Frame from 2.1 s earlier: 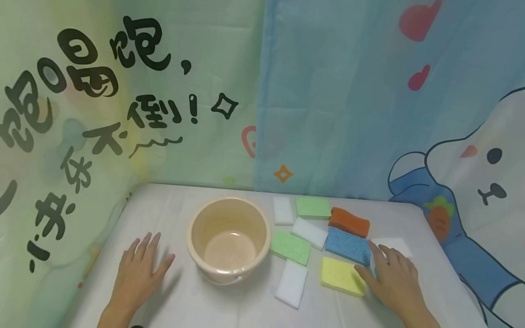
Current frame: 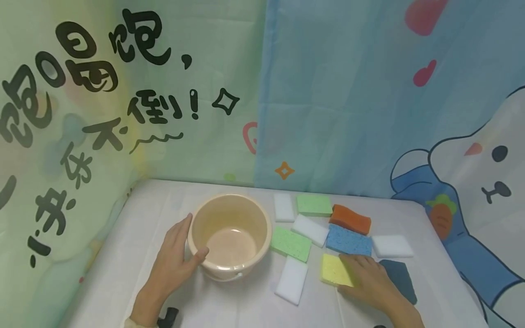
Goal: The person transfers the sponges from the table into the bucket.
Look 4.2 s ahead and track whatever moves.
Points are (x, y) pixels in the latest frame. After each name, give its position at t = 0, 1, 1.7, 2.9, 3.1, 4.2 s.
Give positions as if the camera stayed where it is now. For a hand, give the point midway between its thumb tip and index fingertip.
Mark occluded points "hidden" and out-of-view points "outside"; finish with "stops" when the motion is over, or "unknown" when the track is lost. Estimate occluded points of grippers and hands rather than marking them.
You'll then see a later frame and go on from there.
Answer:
yellow sponge: (340, 272) (337, 266) (327, 255) (271, 224) (257, 219) (223, 236)
right hand: (349, 265) (347, 260) (339, 249) (289, 222) (276, 218) (245, 233)

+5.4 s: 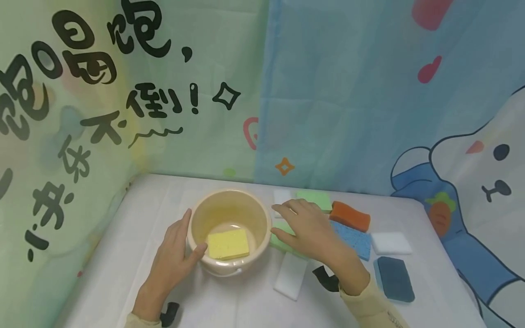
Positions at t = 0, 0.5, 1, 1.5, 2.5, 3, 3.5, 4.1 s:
light green sponge: (285, 239) (285, 239) (285, 239) (285, 239) (288, 238) (288, 237) (290, 234) (299, 226)
right hand: (289, 216) (312, 222) (309, 227) (306, 230) (301, 234) (302, 233) (306, 228) (315, 223)

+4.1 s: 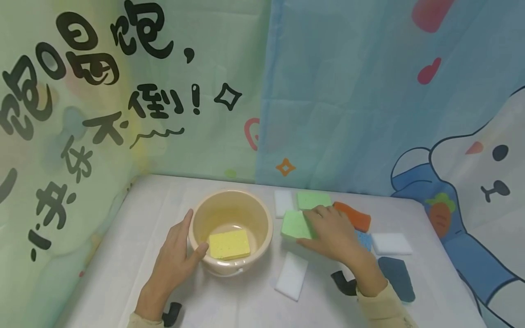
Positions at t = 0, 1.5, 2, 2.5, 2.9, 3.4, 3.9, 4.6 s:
light green sponge: (301, 226) (249, 212) (229, 228) (227, 240) stops
right hand: (315, 223) (266, 213) (248, 225) (245, 222) (255, 217) (276, 213) (300, 202) (320, 195)

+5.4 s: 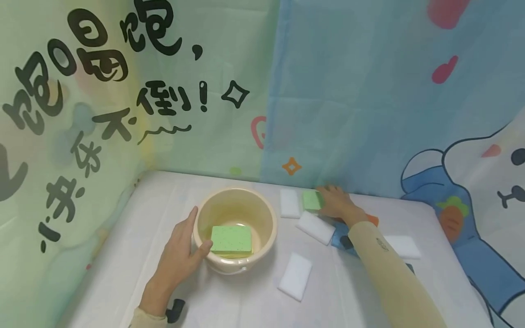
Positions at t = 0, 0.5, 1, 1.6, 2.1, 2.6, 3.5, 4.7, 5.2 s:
light green sponge: (318, 200) (319, 200) (319, 196) (309, 195) (292, 202) (263, 211) (229, 229) (233, 237) (233, 237)
right hand: (329, 196) (331, 198) (333, 193) (326, 194) (309, 201) (282, 210) (250, 222) (295, 220) (328, 227)

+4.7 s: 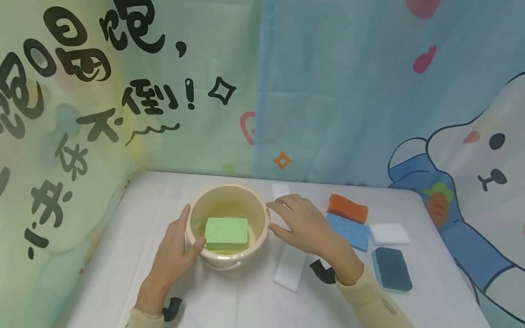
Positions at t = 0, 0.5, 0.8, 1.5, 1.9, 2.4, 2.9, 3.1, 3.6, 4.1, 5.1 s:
dark teal scouring sponge: (392, 269) (392, 269) (392, 269) (392, 269) (392, 269) (388, 266) (389, 266) (389, 265) (381, 253) (353, 238) (323, 223)
right hand: (286, 213) (318, 218) (339, 225) (371, 233) (390, 245) (397, 259) (397, 259) (398, 258) (388, 247) (362, 234) (336, 220)

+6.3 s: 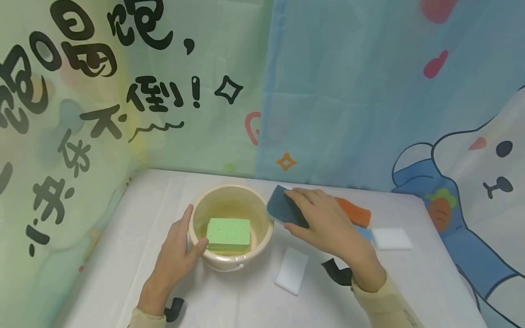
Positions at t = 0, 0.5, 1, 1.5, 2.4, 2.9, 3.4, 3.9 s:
dark teal scouring sponge: (289, 208) (259, 205) (232, 212) (225, 221) (228, 227) stops
right hand: (301, 206) (273, 203) (248, 208) (241, 218) (264, 219) (296, 226) (309, 239) (314, 243)

